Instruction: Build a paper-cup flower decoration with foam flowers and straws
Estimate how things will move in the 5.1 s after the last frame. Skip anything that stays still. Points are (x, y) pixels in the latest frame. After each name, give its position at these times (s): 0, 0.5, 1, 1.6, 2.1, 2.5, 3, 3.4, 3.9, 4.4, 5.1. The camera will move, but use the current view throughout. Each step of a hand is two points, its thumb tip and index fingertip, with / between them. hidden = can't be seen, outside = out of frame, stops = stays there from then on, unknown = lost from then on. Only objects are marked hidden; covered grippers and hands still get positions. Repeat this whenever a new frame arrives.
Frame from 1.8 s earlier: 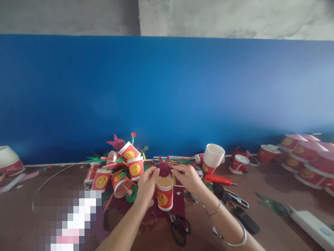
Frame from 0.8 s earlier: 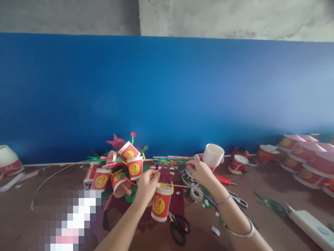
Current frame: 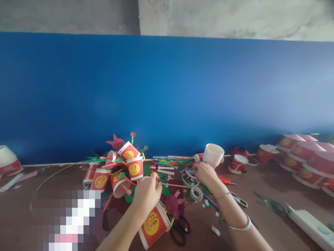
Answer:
thin white tape ring: (189, 176) (189, 176) (189, 176) (189, 176) (189, 176) (189, 167) (182, 166) (176, 172) stops
small white glue bottle: hidden hidden hidden hidden hidden hidden hidden (190, 178) (190, 178) (186, 178) (168, 177)
left hand: (158, 182)/(158, 181) (158, 178)/(160, 180) (158, 177)/(161, 179) (155, 181)/(164, 183) (147, 173)/(157, 165) (146, 174)/(157, 168) (147, 174)/(158, 169) (147, 175)/(159, 170) (151, 171)/(161, 170) (153, 171)/(161, 168) (164, 180)/(171, 165)
right hand: (199, 172)/(193, 170) (198, 172)/(196, 176) (198, 172)/(195, 172) (190, 172)/(190, 174) (192, 173)/(190, 173) (192, 171)/(191, 171) (187, 171)/(185, 173) (196, 169)/(192, 170) (193, 173)/(191, 175) (187, 178)/(184, 176) (171, 172)/(170, 176)

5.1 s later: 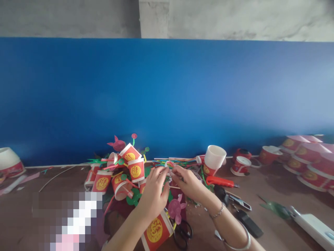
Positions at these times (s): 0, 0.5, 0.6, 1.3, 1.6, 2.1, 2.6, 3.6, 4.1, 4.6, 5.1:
small white glue bottle: (170, 179) (197, 181) stops
left hand: (166, 182)/(172, 168) (166, 178)/(167, 179) (166, 178)/(167, 180) (166, 180)/(169, 183) (163, 176)/(164, 179) (162, 174)/(159, 177) (164, 175)/(160, 173) (165, 178)/(164, 175) (165, 179)/(165, 181) (162, 176)/(161, 173) (166, 178)/(164, 173)
right hand: (173, 175)/(171, 178) (172, 178)/(170, 183) (172, 178)/(171, 184) (170, 179)/(171, 186) (172, 174)/(172, 180) (183, 181)/(179, 181) (177, 189)/(175, 190) (166, 177)/(169, 183) (165, 178)/(169, 183) (172, 174)/(173, 179) (167, 177)/(170, 181)

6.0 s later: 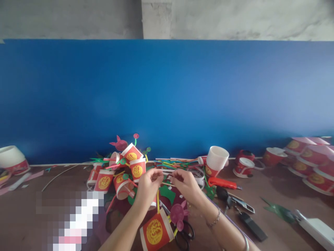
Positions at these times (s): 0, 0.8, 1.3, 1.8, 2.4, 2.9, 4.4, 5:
small white glue bottle: (200, 182) (200, 182) (200, 182) (200, 182) hidden hidden (176, 180) (189, 177)
left hand: (165, 175)/(164, 173) (171, 180)/(171, 184) (165, 176)/(167, 181) (165, 179)/(169, 184) (160, 177)/(163, 182) (158, 178)/(160, 181) (161, 180)/(164, 183) (159, 178)/(161, 182)
right hand: (170, 177)/(174, 183) (170, 175)/(175, 183) (171, 176)/(168, 178) (171, 177)/(168, 181) (183, 175)/(183, 182) (197, 175)/(193, 177) (175, 182)/(172, 180) (191, 177)/(190, 176)

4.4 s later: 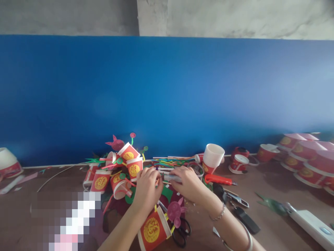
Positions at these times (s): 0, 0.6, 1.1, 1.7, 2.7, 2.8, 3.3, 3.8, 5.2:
red paper cup with yellow handle and magenta foam flower: (153, 229) (153, 231) (153, 228) (154, 229) (153, 228) (152, 228) (155, 223) (165, 209) (169, 202)
small white glue bottle: (173, 178) (186, 175) (194, 182) (194, 182) (194, 182) (194, 182) (194, 182) (194, 182) hidden
left hand: (159, 178)/(161, 181) (156, 177)/(159, 181) (159, 178)/(162, 181) (154, 189)/(154, 188) (167, 195)/(165, 196) (166, 194)/(165, 196) (163, 185)/(159, 189) (160, 179)/(157, 183) (163, 173)/(160, 180)
right hand: (173, 180)/(169, 178) (188, 174)/(187, 174) (165, 177)/(166, 177) (166, 177)/(168, 182) (165, 191)/(165, 194) (165, 192)/(164, 194) (167, 205)/(173, 213) (170, 194)/(167, 198) (169, 174)/(171, 180)

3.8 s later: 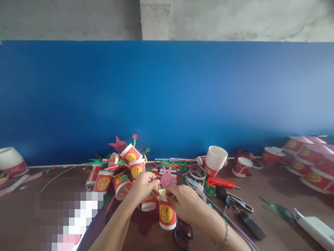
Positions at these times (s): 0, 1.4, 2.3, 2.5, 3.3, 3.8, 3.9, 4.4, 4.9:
red paper cup with yellow handle and magenta foam flower: (167, 211) (171, 204) (169, 201) (171, 204) (169, 210) (169, 214) (171, 210) (171, 201) (174, 213)
left hand: (162, 181)/(159, 185) (165, 175)/(162, 182) (163, 173)/(162, 181) (164, 173)/(164, 179) (166, 174)/(166, 185) (166, 175)/(165, 187) (165, 174)/(164, 186) (165, 173)/(164, 173) (167, 175)/(166, 181)
right hand: (172, 196)/(169, 200) (171, 176)/(173, 182) (173, 174)/(170, 174) (172, 174)/(174, 179) (172, 175)/(176, 182) (171, 174)/(176, 181) (172, 173)/(173, 177) (173, 173)/(175, 174) (170, 174)/(173, 178)

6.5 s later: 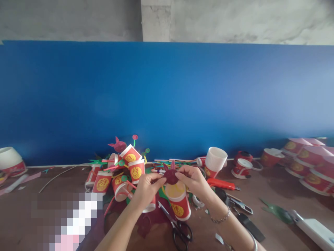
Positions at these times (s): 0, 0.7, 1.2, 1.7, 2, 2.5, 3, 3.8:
red paper cup with yellow handle and magenta foam flower: (178, 202) (165, 172) (164, 171) (166, 166) (159, 174) (172, 194) (176, 201) (172, 193)
left hand: (166, 178)/(167, 183) (148, 163)/(146, 169) (146, 163)/(145, 168) unknown
right hand: (175, 172)/(179, 179) (177, 172)/(170, 170) (175, 178)/(175, 180) (172, 174)/(171, 179) (170, 186)/(170, 192) (176, 170)/(173, 168) (173, 173)/(173, 177) (180, 163)/(174, 165)

